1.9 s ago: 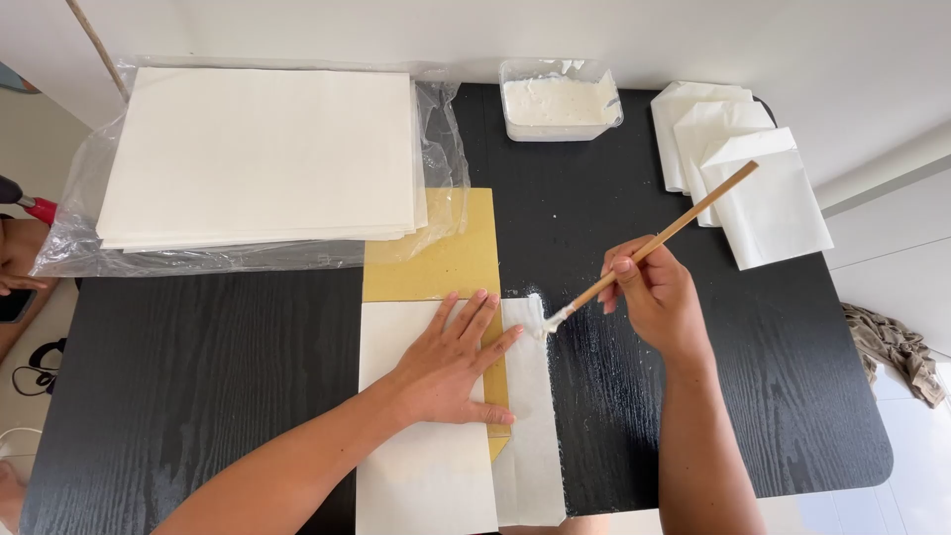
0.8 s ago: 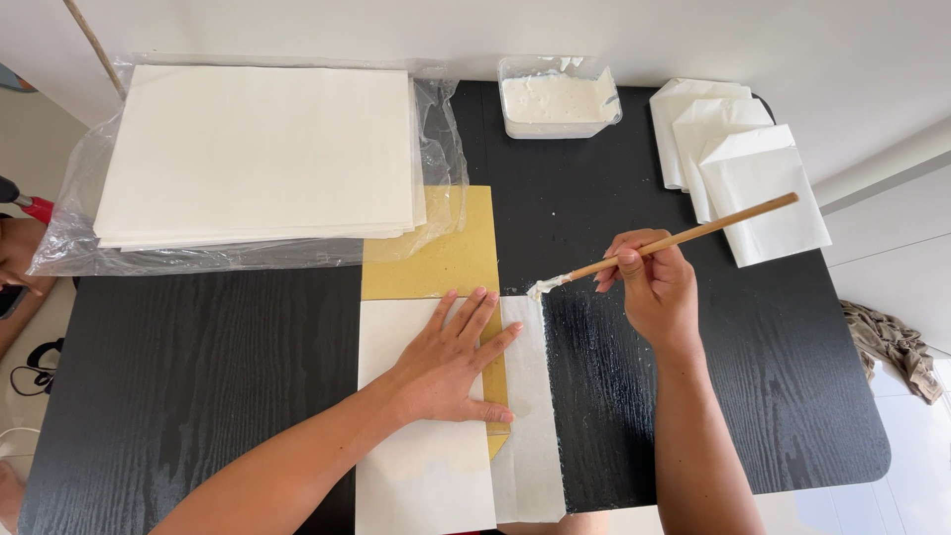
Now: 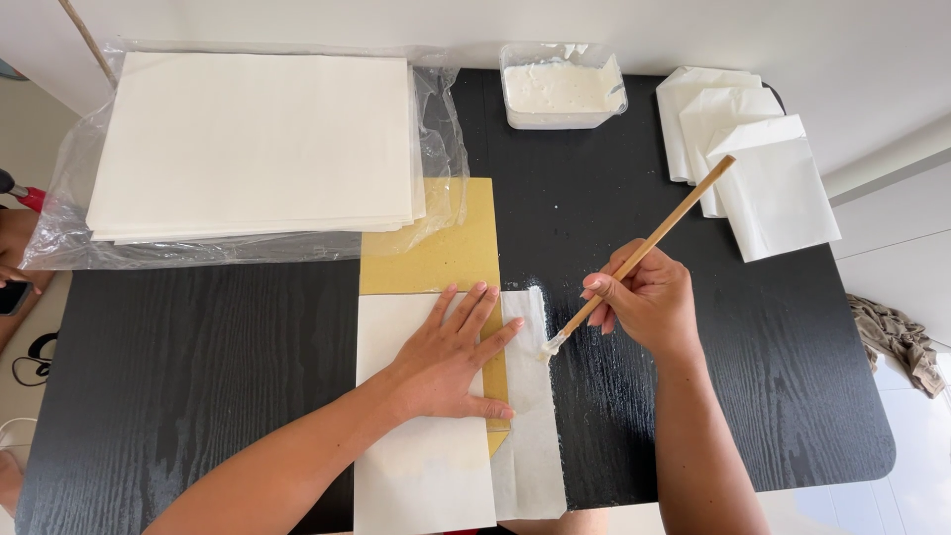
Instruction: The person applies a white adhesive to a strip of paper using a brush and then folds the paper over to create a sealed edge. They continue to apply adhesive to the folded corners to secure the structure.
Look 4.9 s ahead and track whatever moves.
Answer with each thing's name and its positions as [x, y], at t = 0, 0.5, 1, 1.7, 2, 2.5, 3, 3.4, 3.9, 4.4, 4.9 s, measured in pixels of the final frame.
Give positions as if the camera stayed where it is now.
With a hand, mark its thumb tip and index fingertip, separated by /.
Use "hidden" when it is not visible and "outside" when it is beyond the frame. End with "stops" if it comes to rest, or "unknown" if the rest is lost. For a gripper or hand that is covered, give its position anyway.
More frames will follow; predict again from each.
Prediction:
wooden-handled glue brush: [636, 259] [657, 258] [679, 272] [643, 318] [637, 349] [662, 372] [667, 374] [683, 399] [646, 402] [652, 406] [663, 421]
left hand: [520, 424]/[520, 328] [516, 425]/[519, 327] [517, 426]/[518, 328] [514, 445]/[513, 319] [510, 440]/[509, 318] stops
right hand: [589, 275]/[608, 282] [593, 264]/[615, 271] [618, 268]/[633, 272] [597, 313]/[598, 318] [587, 350]/[586, 356] [609, 360]/[601, 370] [620, 379]/[608, 386] [618, 389]/[621, 388] [592, 413]/[592, 422] [596, 416]/[593, 424] [604, 420]/[601, 426]

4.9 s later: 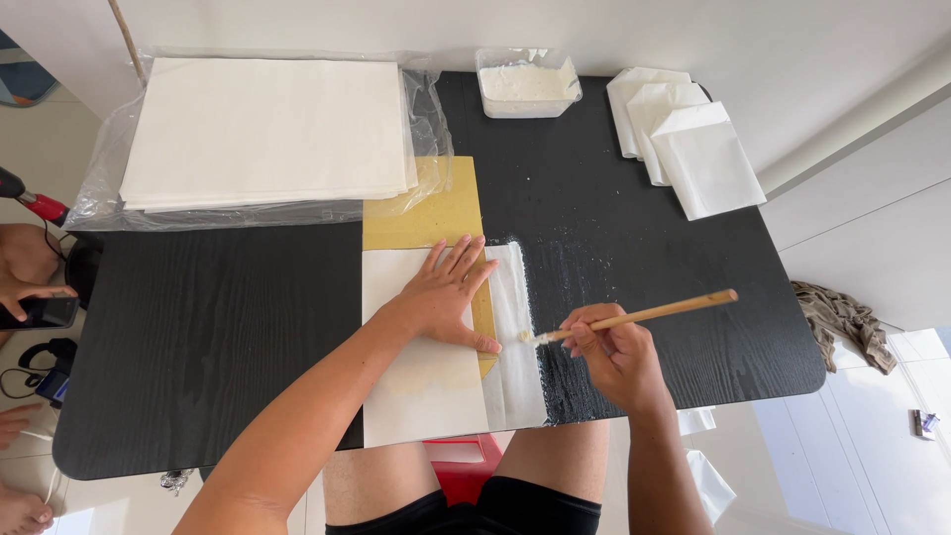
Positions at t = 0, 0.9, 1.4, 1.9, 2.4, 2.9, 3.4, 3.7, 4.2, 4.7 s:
wooden-handled glue brush: [624, 318] [676, 176] [606, 18] [592, 14] [650, 38] [651, 298] [639, 343] [660, 365] [653, 415] [640, 415]
right hand: [577, 323]/[575, 330] [627, 184]/[620, 185] [577, 34]/[573, 38] [567, 30]/[562, 32] [620, 35]/[613, 39] [607, 311]/[595, 310] [593, 356]/[584, 351] [605, 373]/[593, 368] [596, 411]/[591, 415] [589, 397]/[578, 399]

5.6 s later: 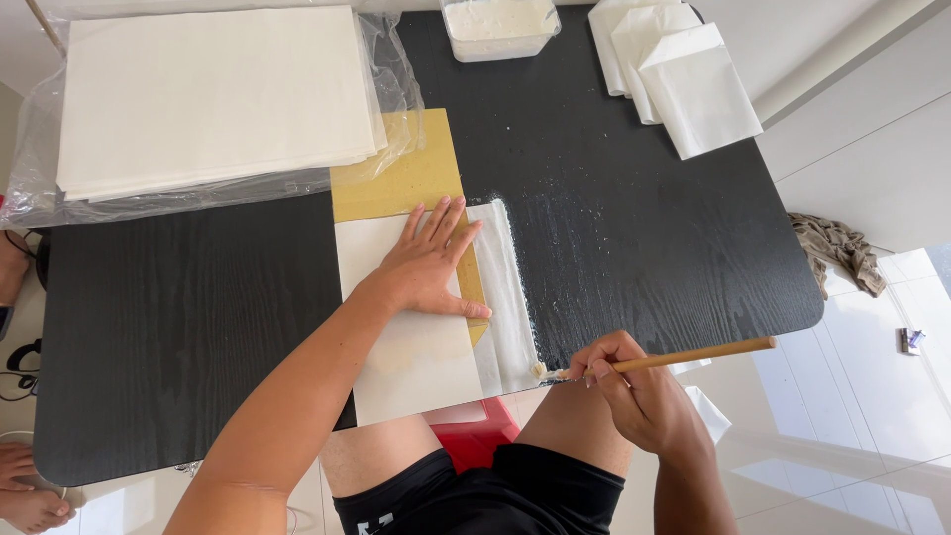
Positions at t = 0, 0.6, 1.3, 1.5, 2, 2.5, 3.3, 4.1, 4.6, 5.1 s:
wooden-handled glue brush: [651, 361] [635, 376] [672, 388] [641, 365] [636, 353] [660, 338] [582, 248] [617, 296] [642, 324] [654, 379]
right hand: [601, 361]/[591, 372] [568, 357]/[565, 353] [611, 374]/[595, 358] [587, 369]/[577, 371] [577, 352]/[572, 365] [600, 319]/[582, 315] [543, 230]/[538, 233] [566, 306]/[558, 316] [589, 341]/[580, 358] [603, 366]/[583, 373]

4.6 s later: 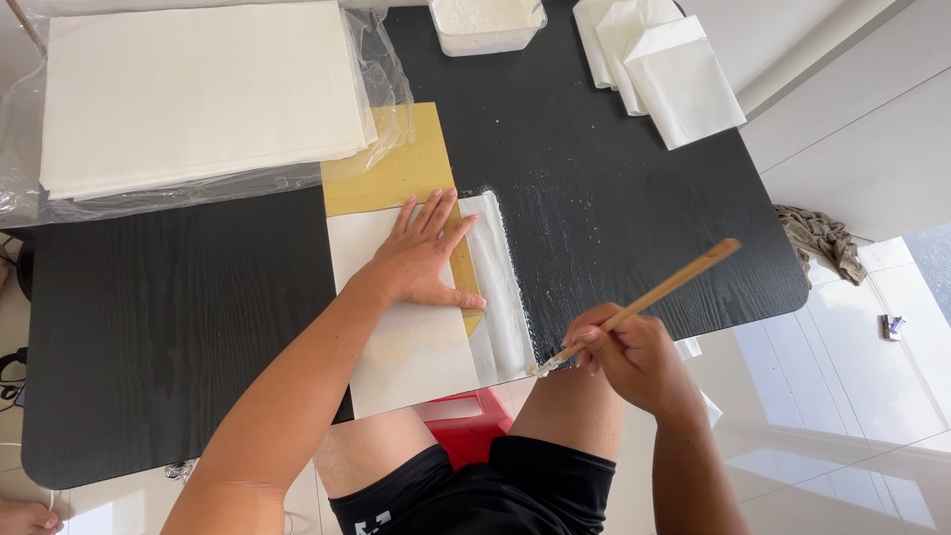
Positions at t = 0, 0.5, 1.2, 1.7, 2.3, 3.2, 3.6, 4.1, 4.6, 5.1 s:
wooden-handled glue brush: [633, 308] [646, 361] [688, 370] [653, 354] [681, 101] outside [634, 26] [621, 258] [623, 288] [637, 312]
right hand: [581, 327]/[573, 343] [595, 350]/[576, 358] [623, 359]/[604, 371] [605, 361]/[589, 380] [611, 110]/[596, 128] outside [592, 45]/[575, 76] [584, 279]/[569, 300] [580, 309]/[570, 327] [572, 309]/[567, 326]

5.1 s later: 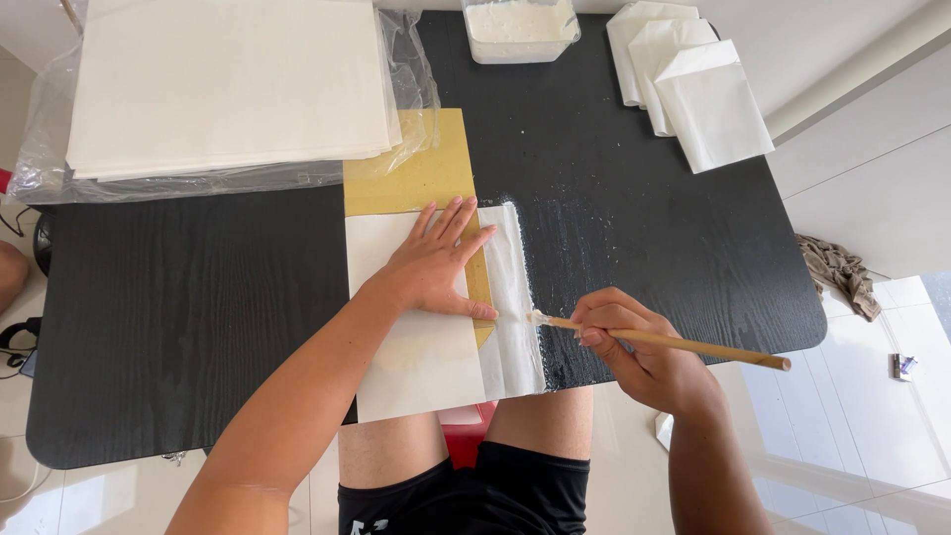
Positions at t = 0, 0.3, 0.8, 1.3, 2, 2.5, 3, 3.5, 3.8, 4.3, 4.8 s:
wooden-handled glue brush: [654, 339] [651, 330] [634, 320] [646, 318] [660, 331] [642, 349] [617, 265] [597, 218] [598, 191] [602, 201] [611, 275]
right hand: [587, 330]/[580, 347] [588, 329]/[583, 343] [578, 334]/[579, 350] [575, 310]/[573, 318] [585, 320]/[584, 322] [583, 376]/[583, 384] [569, 290]/[570, 299] [554, 238]/[553, 247] [550, 207]/[552, 220] [546, 193]/[552, 200] [562, 284]/[562, 293]

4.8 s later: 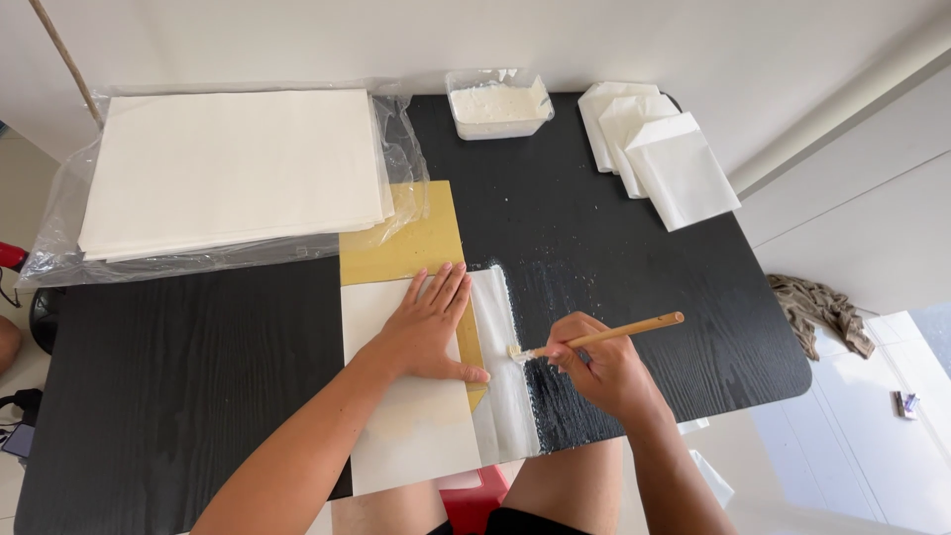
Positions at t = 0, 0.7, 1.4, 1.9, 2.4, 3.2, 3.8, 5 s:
wooden-handled glue brush: [594, 336] [596, 387] [609, 384] [640, 382] [650, 328] [579, 118] [569, 134] [569, 134]
left hand: [495, 385]/[472, 285] [495, 387]/[469, 285] [496, 387]/[471, 285] [497, 388]/[470, 286] [494, 388]/[470, 286] [488, 379]/[472, 279] [493, 387]/[471, 286] [427, 379]/[384, 305]
right hand: [548, 346]/[549, 354] [563, 416]/[565, 425] [566, 410]/[566, 416] [582, 394]/[578, 401] [587, 340]/[581, 347] [574, 95]/[556, 103] [547, 139]/[569, 139] [466, 263]/[479, 268]

